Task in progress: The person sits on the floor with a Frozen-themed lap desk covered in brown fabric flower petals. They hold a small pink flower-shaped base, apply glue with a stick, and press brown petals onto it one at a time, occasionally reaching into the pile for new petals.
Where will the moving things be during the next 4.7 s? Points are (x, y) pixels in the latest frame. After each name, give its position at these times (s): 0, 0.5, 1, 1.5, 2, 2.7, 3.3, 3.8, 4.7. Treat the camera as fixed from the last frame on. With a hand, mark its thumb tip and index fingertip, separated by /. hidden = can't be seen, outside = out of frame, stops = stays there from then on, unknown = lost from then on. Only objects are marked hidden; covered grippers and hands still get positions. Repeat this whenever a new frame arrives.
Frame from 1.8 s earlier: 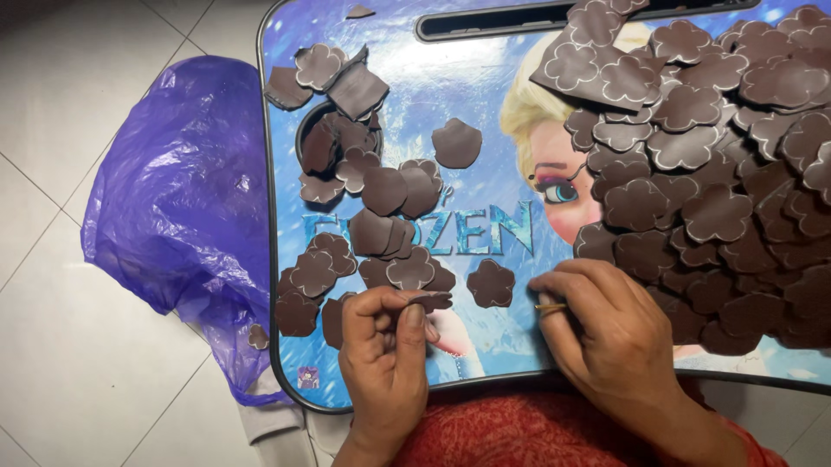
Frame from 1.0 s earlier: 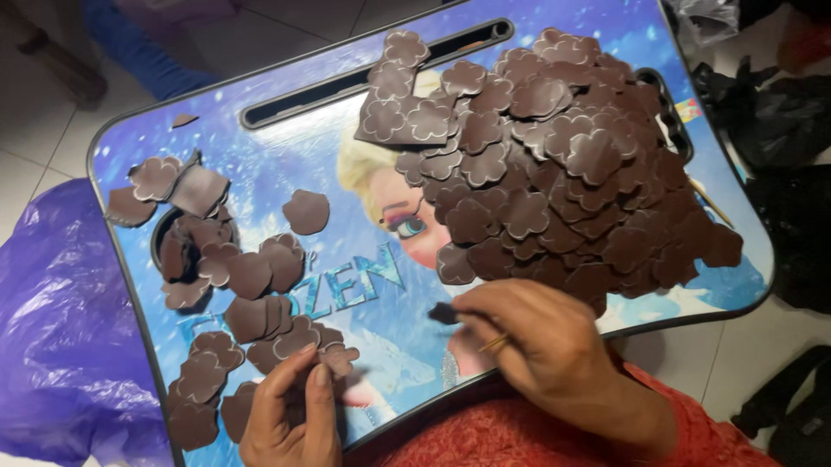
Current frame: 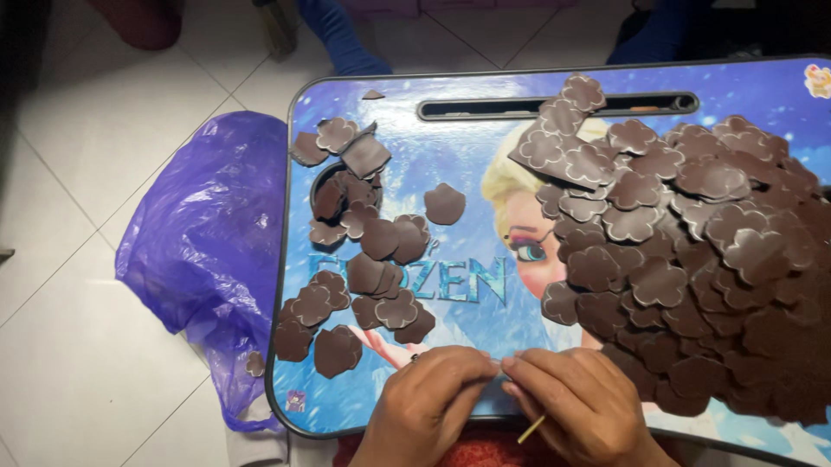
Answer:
pink flower-shaped template: (497, 368) (489, 350) (488, 348) (500, 336) (531, 340) (540, 338) (543, 340) (494, 366) (484, 367)
thin golden stick: (531, 429) (520, 409) (521, 405) (542, 396) (588, 408) hidden hidden (560, 394) (536, 370)
brown fabric petal: (379, 239) (384, 239) (396, 262) (410, 288) (490, 361) (492, 354) (491, 357) (475, 363) (470, 363)
left hand: (481, 382)/(484, 367) (402, 258)/(374, 214) (393, 252)/(382, 209) (397, 276)/(392, 247) (490, 378)/(501, 308) (479, 377)/(483, 334) (482, 368)/(478, 338) (464, 363)/(465, 337) (465, 369)/(458, 359)
right hand: (514, 386)/(516, 362) (507, 359)/(508, 339) (505, 358)/(506, 338) (518, 346)/(522, 328) (549, 341)/(556, 328) (567, 334)/(565, 321) (573, 339)/(570, 326) (515, 359)/(507, 343) (502, 356)/(491, 336)

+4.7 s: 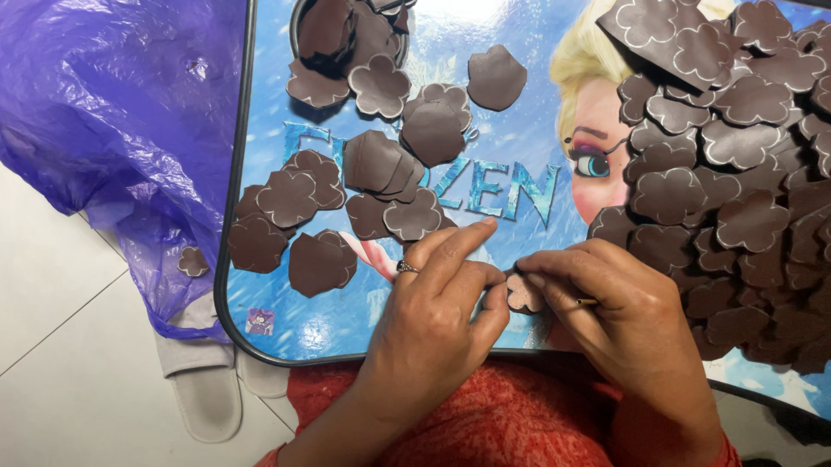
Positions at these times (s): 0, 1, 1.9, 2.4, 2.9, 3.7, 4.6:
pink flower-shaped template: (523, 293) (529, 289) (533, 291) (535, 291) (536, 293) stops
thin golden stick: (586, 302) (586, 344) (587, 341) (597, 348) (600, 348) (601, 348) (605, 352)
brown fabric petal: (519, 289) (530, 285) (533, 290) (535, 291) stops
left hand: (501, 294)/(496, 282) (509, 299)/(505, 278) (513, 317)/(512, 272) (517, 318)/(514, 273) (519, 319)/(517, 280) (523, 322)/(520, 282) (524, 322)/(526, 281)
right hand: (542, 282)/(534, 258) (536, 315)/(563, 277) (547, 319)/(565, 283) (554, 318)/(569, 282) (555, 316)/(570, 282) (557, 313)/(569, 282) (555, 321)/(572, 288)

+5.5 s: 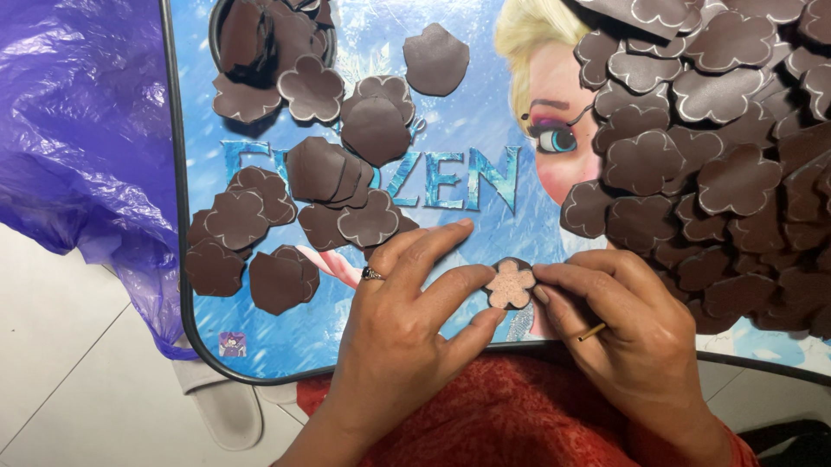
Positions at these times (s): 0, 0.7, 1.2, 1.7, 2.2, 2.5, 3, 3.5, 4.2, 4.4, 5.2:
pink flower-shaped template: (510, 284) (510, 283) (511, 285) (512, 284) (514, 282) (513, 282) (514, 281) (513, 284) (510, 282) (512, 279) (522, 271)
thin golden stick: (591, 332) (583, 335) (590, 336) (589, 335) (587, 335) (587, 336) (596, 333) (608, 325) (589, 325) (587, 326) (580, 329)
right hand: (539, 293)/(546, 264) (516, 315)/(538, 263) (524, 312)/(541, 265) (526, 308)/(539, 263) (527, 306)/(540, 262) (526, 306)/(538, 262) (532, 310)/(544, 261) (549, 297)/(547, 266) (543, 310)/(547, 276) (677, 311)/(619, 295) (548, 308)/(543, 301)

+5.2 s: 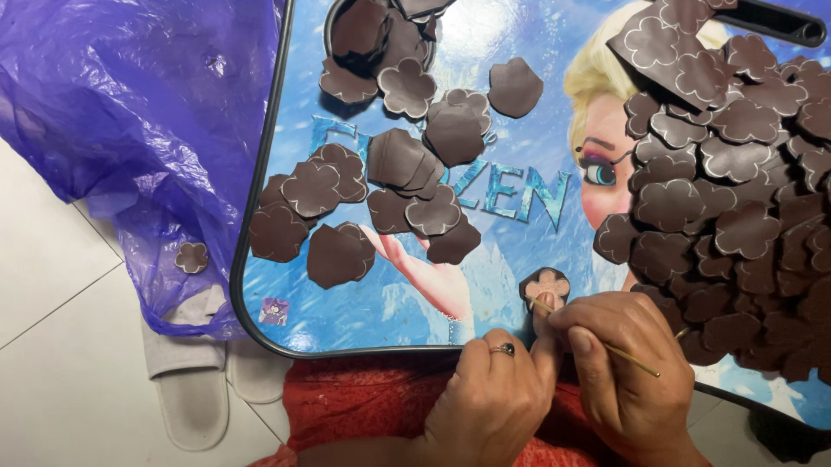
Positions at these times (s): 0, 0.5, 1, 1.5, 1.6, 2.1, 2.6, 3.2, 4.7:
thin golden stick: (601, 342) (593, 340) (606, 338) (602, 314) (605, 315) (609, 304) (623, 300) (625, 320) (631, 317)
left hand: (531, 355)/(527, 303) (531, 354)/(517, 333) (534, 355)/(527, 311) (533, 357)/(527, 310) (534, 358)/(525, 312) (534, 351)/(539, 296) (539, 343)/(528, 307) (535, 341)/(536, 295) (531, 335)/(546, 281)
right hand: (574, 322)/(569, 315) (573, 324)/(568, 324) (581, 316)/(576, 314) (581, 292)/(572, 293) (582, 293)/(575, 294) (590, 282)/(583, 288) (600, 274)/(590, 277) (604, 295)/(597, 296) (611, 292)/(601, 295)

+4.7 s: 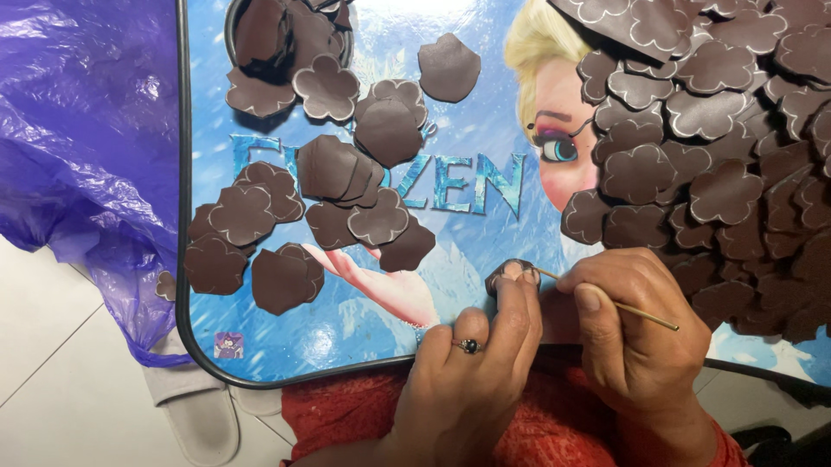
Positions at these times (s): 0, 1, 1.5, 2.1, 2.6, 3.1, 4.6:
thin golden stick: (606, 300) (605, 325) (599, 338) (583, 344) (646, 337) (571, 344) (591, 340)
left hand: (506, 328)/(515, 269) (508, 323)/(518, 271) (498, 321)/(524, 272) (497, 314)/(522, 278) (490, 327)/(498, 292) (514, 356)/(502, 336) (502, 336)/(506, 298)
right hand: (582, 274)/(573, 278) (581, 303)/(573, 301) (570, 316)/(564, 312) (555, 324)/(549, 319) (627, 313)/(605, 304) (551, 326)/(544, 317) (562, 320)/(559, 315)

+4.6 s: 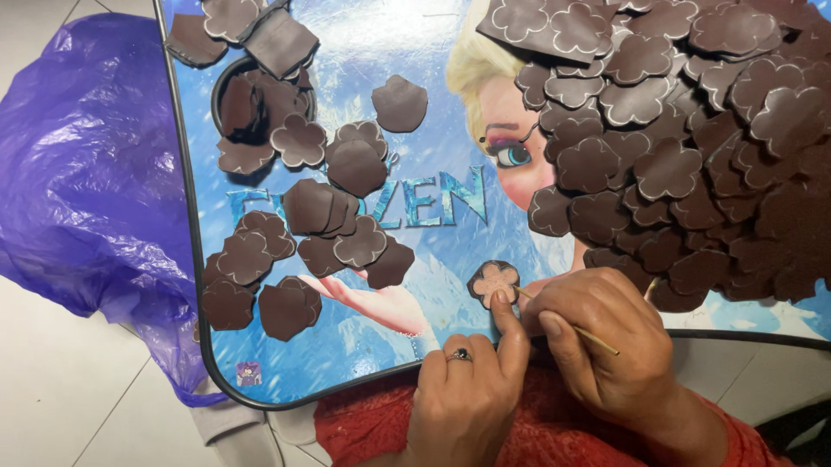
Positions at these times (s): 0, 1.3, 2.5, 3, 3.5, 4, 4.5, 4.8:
pink flower-shaped template: (496, 284) (451, 282) (484, 293) (472, 270) (473, 268) (478, 268) (476, 268) (544, 287)
thin golden stick: (569, 322) (541, 316) (524, 337) (504, 326) (509, 317) (512, 315) (515, 314) (601, 346)
brown fabric petal: (492, 284) (491, 301) hidden hidden hidden hidden hidden hidden
brown fabric petal: (308, 208) (308, 208) (308, 208) (314, 190) (319, 174) (325, 157) (301, 132) (363, 183)
left hand: (495, 331)/(493, 295) (471, 288)/(450, 264) (471, 304)/(465, 285) (374, 179)/(334, 136) (379, 187)/(330, 125) (306, 164)/(301, 152) (297, 171)/(275, 129) (404, 247)/(400, 225)
right hand: (539, 307)/(537, 303) (516, 295)/(520, 283) (505, 303)/(500, 271) (490, 282)/(483, 257) (490, 281)/(485, 252) (491, 283)/(486, 252) (490, 278)/(487, 251) (550, 289)/(560, 271)

